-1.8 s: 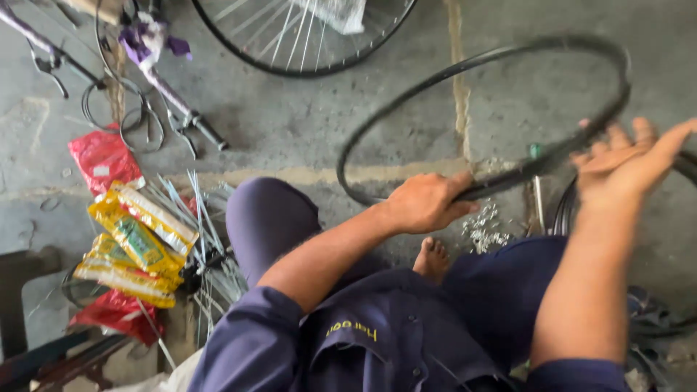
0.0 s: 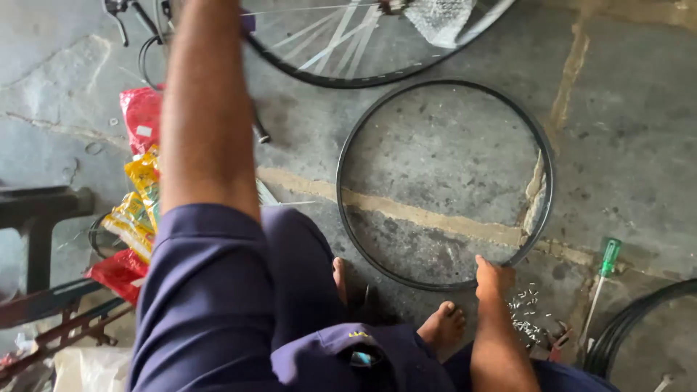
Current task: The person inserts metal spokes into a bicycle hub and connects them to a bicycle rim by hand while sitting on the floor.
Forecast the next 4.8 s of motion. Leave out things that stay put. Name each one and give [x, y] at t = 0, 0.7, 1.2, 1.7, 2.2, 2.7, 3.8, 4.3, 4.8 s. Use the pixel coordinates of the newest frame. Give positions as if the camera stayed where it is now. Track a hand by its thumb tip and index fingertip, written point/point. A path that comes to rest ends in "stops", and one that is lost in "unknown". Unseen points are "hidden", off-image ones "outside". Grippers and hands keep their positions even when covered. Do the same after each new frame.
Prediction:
black bicycle rim: [444, 185] [437, 146] [424, 151] [411, 147] [415, 150] [418, 151] [427, 150] [436, 175] [425, 183]
black hub with loose spokes: [210, 264] [210, 264] [210, 264] [210, 264] [212, 252] [209, 261] [133, 366] outside [95, 276]
spoked wheel with sprocket: hidden [233, 28] hidden hidden hidden hidden [250, 28] stops
right hand: [477, 251]/[503, 268] [474, 226]/[500, 229] [439, 251]/[456, 240] [425, 263]/[437, 251] [425, 267]/[439, 258] [423, 274]/[439, 259] [415, 246]/[428, 231] [426, 243]/[438, 227] [489, 373]/[522, 323]

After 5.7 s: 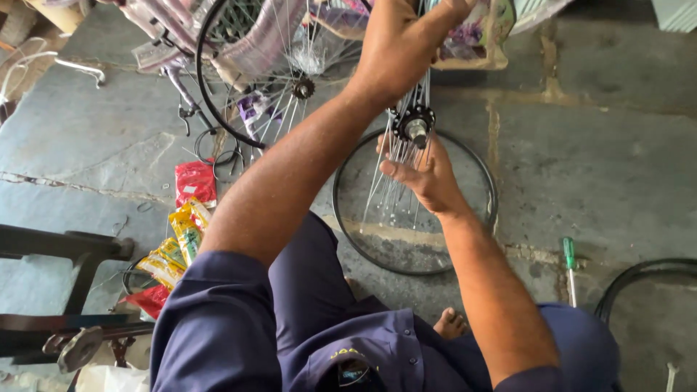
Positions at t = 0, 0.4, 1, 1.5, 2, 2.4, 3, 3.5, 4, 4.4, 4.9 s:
black hub with loose spokes: [415, 124] [398, 133] [412, 153] [423, 148] [400, 203] [415, 210] [408, 197] [425, 199] [433, 202] [426, 199] [429, 195]
left hand: [458, 3]/[461, 10] [438, 23]/[441, 36] [476, 60]/[465, 55] [450, 63]/[441, 71] [403, 169]/[394, 167] [429, 175]/[417, 174] [416, 241]/[396, 219] [425, 243]/[421, 238] [418, 240]/[417, 236] [414, 237]/[409, 221] [416, 239]/[414, 229]
right hand: [385, 166]/[394, 127] [429, 166]/[432, 148] [459, 134]/[459, 80] [408, 215]/[409, 207] [425, 263]/[431, 265] [421, 269]/[421, 280] [389, 277]/[388, 284] [428, 220]/[428, 221] [434, 224]/[441, 221] [410, 224]/[408, 226] [435, 204]/[433, 207]

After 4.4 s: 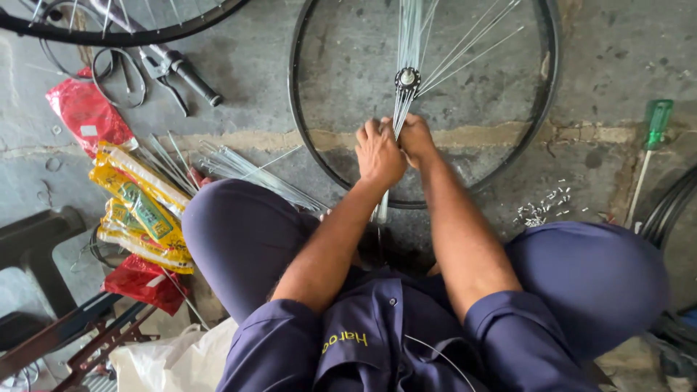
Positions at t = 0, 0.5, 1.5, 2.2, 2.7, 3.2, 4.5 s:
black bicycle rim: [424, 74] [424, 74] [424, 74] [424, 74] [424, 74] [424, 74] [431, 59]
black hub with loose spokes: [407, 79] [412, 74] [413, 80] [411, 80] [412, 77] [412, 73] [392, 77]
left hand: [398, 147]/[388, 125] [402, 145]/[397, 133] [408, 131]/[400, 125] [403, 132]/[400, 125] [402, 130]/[397, 117] [399, 128]/[393, 116] [409, 143]/[398, 132]
right hand: [389, 120]/[388, 123] [422, 89]/[420, 94] [418, 105]/[421, 100] [417, 108]/[432, 97] [425, 113]/[437, 103] [407, 115]/[406, 114] [536, 118]/[539, 128]

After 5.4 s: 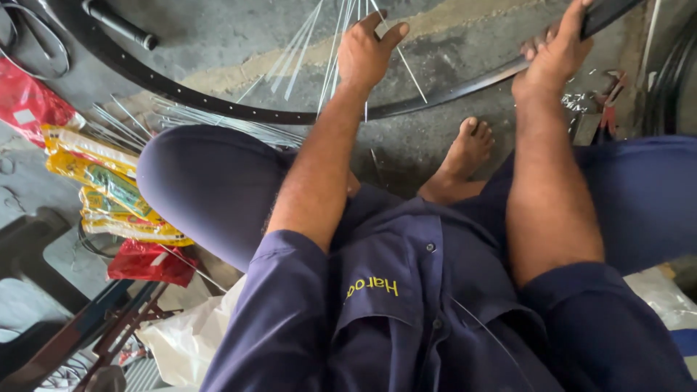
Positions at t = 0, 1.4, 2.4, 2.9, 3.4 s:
black bicycle rim: [348, 11] [401, 19] [466, 119] [464, 109] [461, 99]
left hand: [407, 26]/[382, 12] [408, 10]/outside [415, 20]/[388, 3] [417, 22]/[389, 9] [412, 19]/[387, 2]
right hand: [586, 2]/[564, 31] outside/[639, 16] outside unknown

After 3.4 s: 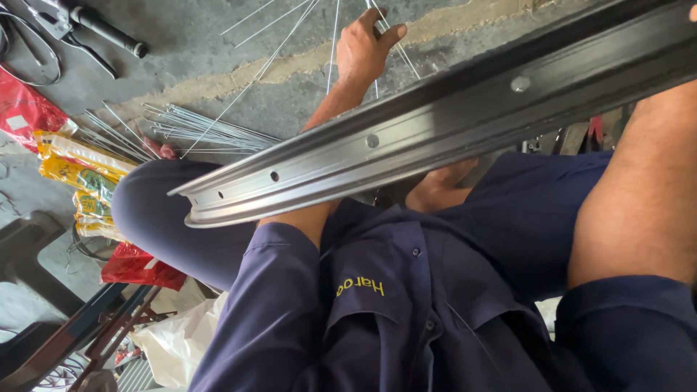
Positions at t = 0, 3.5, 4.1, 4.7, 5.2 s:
black bicycle rim: [457, 109] hidden hidden outside outside
handful of silver spoke nipples: [550, 99] [550, 99] [550, 99] [550, 99] [584, 112]
left hand: [405, 31]/[381, 14] [406, 46]/[384, 35] [399, 105]/[424, 77] [395, 88]/[419, 55] [418, 88]/[448, 55]

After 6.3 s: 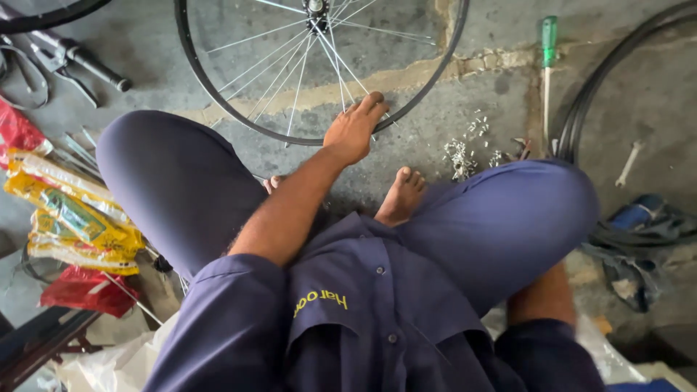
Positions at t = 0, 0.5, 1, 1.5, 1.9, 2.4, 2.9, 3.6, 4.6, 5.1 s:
black bicycle rim: [321, 9] [314, 12] [311, 13] [309, 23] [312, 25] [312, 29] [315, 28] [314, 26] [314, 31] [325, 38]
black hub with loose spokes: [317, 8] [307, 18] [303, 18] [300, 22] [303, 24] [305, 28] [306, 27] [304, 26] [307, 30] [316, 37]
handful of silver spoke nipples: hidden hidden [410, 152] [407, 150] [402, 144] [400, 140] [393, 139] [391, 142] [389, 138] [410, 127]
left hand: [360, 133]/[386, 106] [363, 128]/[386, 105] [357, 131]/[380, 106] [361, 132]/[382, 105] [364, 136]/[384, 107] [365, 135]/[384, 107] [364, 134]/[386, 104] [362, 136]/[386, 102] [364, 133]/[386, 100] [381, 136]/[368, 108]
right hand: [515, 185]/[517, 176] [580, 148]/[582, 136] [407, 130]/[407, 129] [410, 131]/[411, 130] [403, 132]/[406, 127] [401, 128]/[404, 123] [415, 120]/[402, 128] [414, 118]/[400, 135] [412, 117]/[398, 128] [432, 103]/[422, 113]

